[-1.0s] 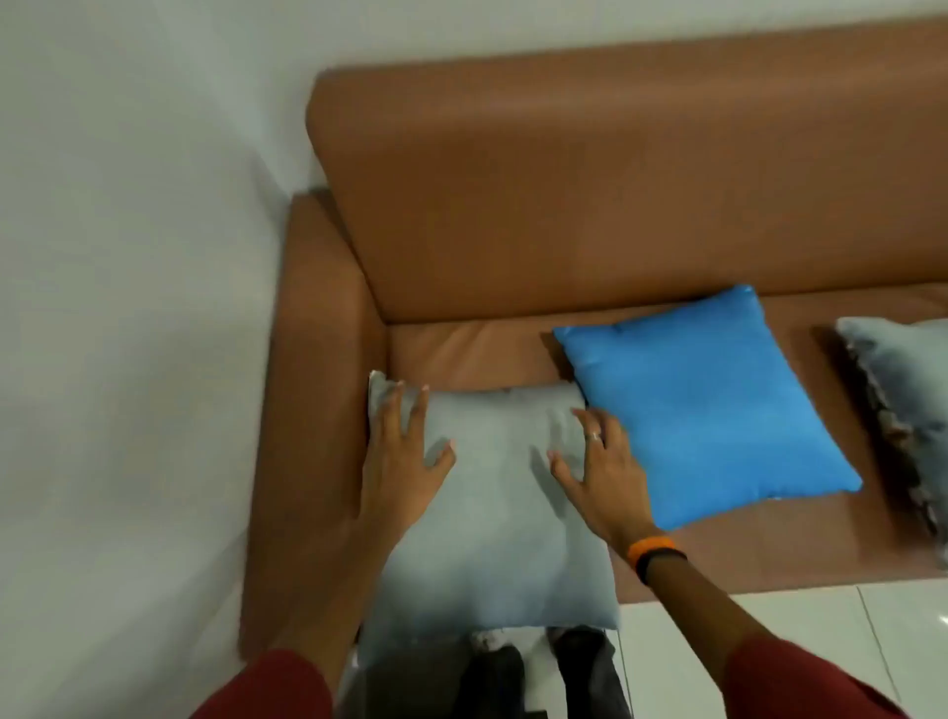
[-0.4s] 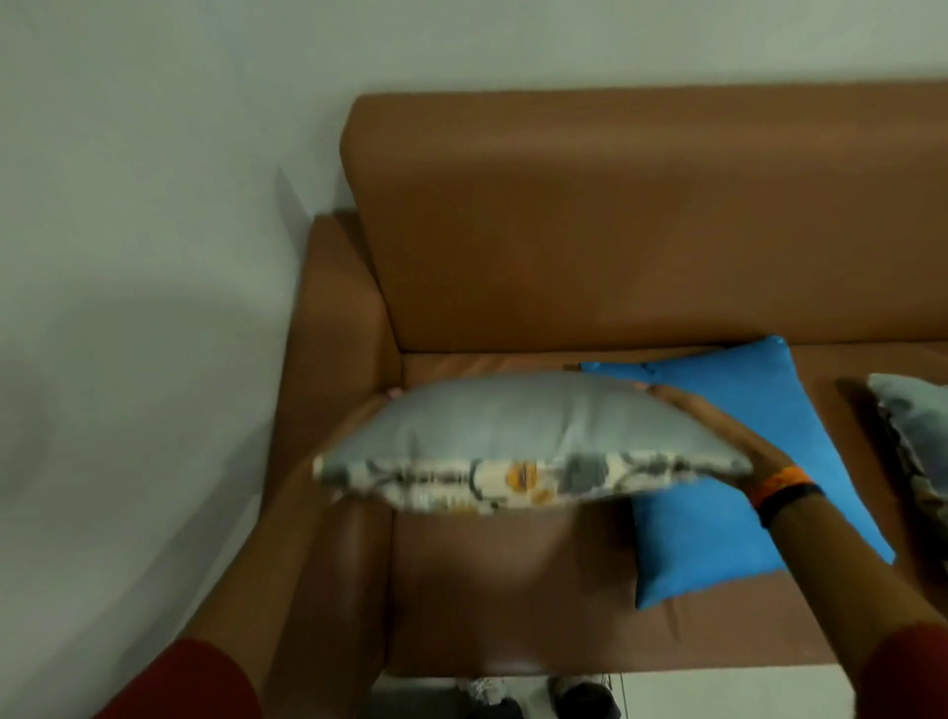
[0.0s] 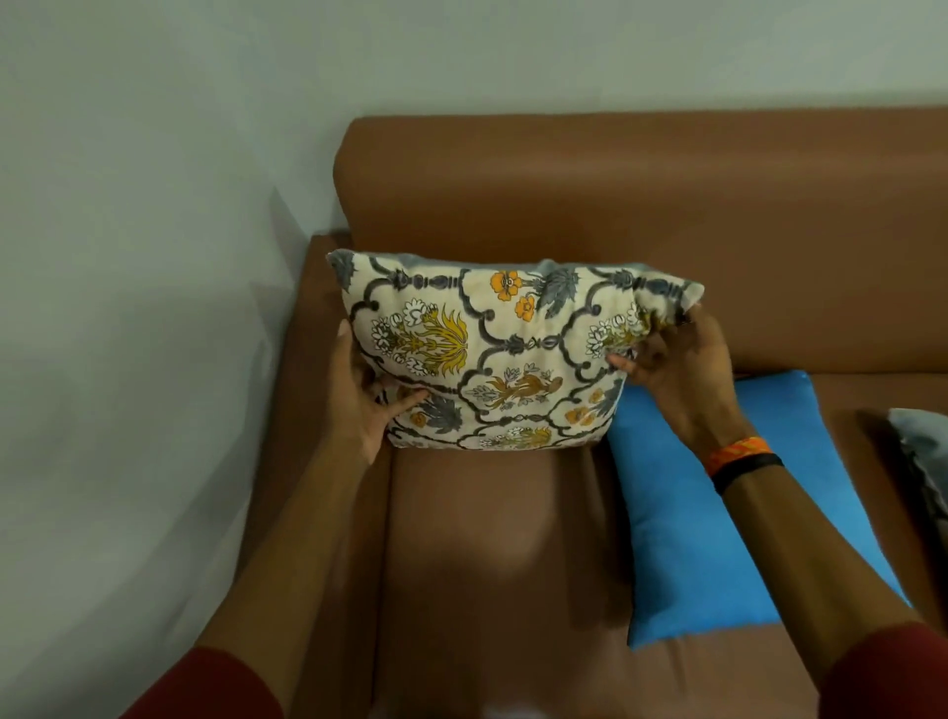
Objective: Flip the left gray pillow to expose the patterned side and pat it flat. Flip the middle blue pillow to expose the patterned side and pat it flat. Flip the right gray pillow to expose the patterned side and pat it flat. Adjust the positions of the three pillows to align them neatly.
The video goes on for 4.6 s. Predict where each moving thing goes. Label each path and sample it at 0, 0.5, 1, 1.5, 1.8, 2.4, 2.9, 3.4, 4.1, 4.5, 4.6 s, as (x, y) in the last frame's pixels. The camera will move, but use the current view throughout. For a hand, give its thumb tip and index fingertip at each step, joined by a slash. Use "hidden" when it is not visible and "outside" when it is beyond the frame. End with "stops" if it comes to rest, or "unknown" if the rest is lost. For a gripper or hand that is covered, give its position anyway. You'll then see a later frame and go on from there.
gray and cream floral pillow: (507, 356) (520, 363) (891, 431) stops
blue patterned pillow: (741, 511) (741, 511) (790, 511) (832, 382) (844, 325) (756, 334) stops
gray and cream floral pillow: (927, 460) (927, 460) (927, 460) (927, 460) (927, 460) (927, 460) outside outside outside outside outside
left hand: (348, 328)/(377, 324) (512, 413)/(497, 379) (733, 478)/(674, 447) (678, 405)/(672, 402) (809, 314)/(716, 290) (813, 482)/(771, 442) outside outside outside outside outside
right hand: (682, 306)/(643, 297) (525, 415)/(525, 378) (832, 478)/(862, 456) outside outside (840, 486)/(847, 443) outside outside outside outside outside

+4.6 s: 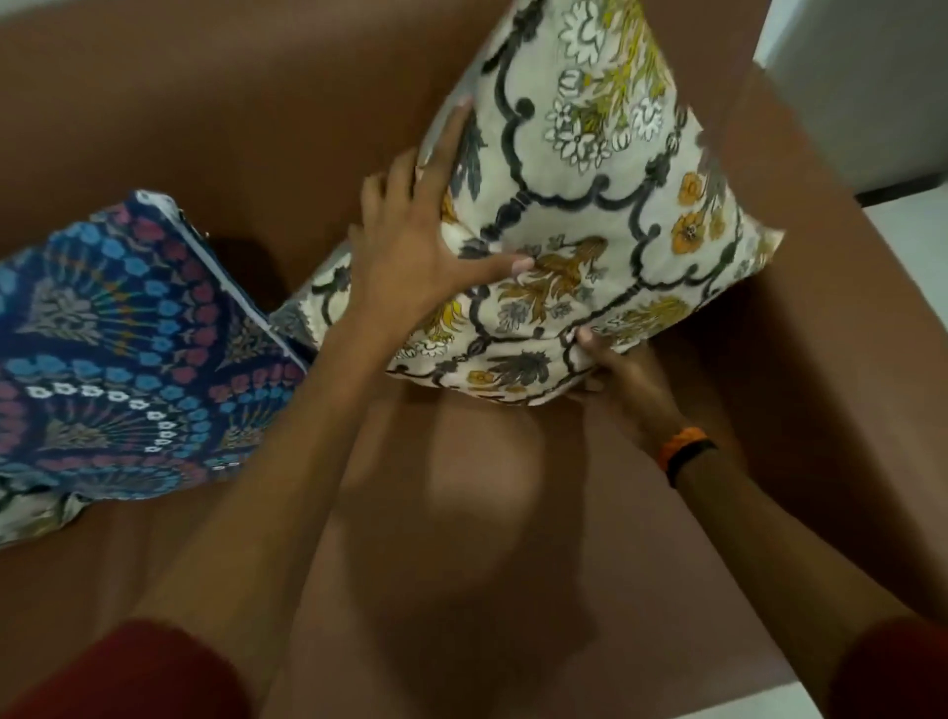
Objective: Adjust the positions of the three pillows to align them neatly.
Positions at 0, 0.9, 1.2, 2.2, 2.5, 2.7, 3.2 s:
gray and cream floral pillow: (33, 514) (33, 514) (33, 514) outside outside outside outside
blue patterned pillow: (111, 363) (106, 348) outside (83, 363) stops
gray and cream floral pillow: (555, 230) outside outside hidden hidden hidden hidden
left hand: (544, 263)/(459, 107) (34, 455)/outside outside unknown
right hand: (575, 328)/(564, 316) (137, 441)/(207, 353) (87, 445)/(156, 371) outside outside outside outside

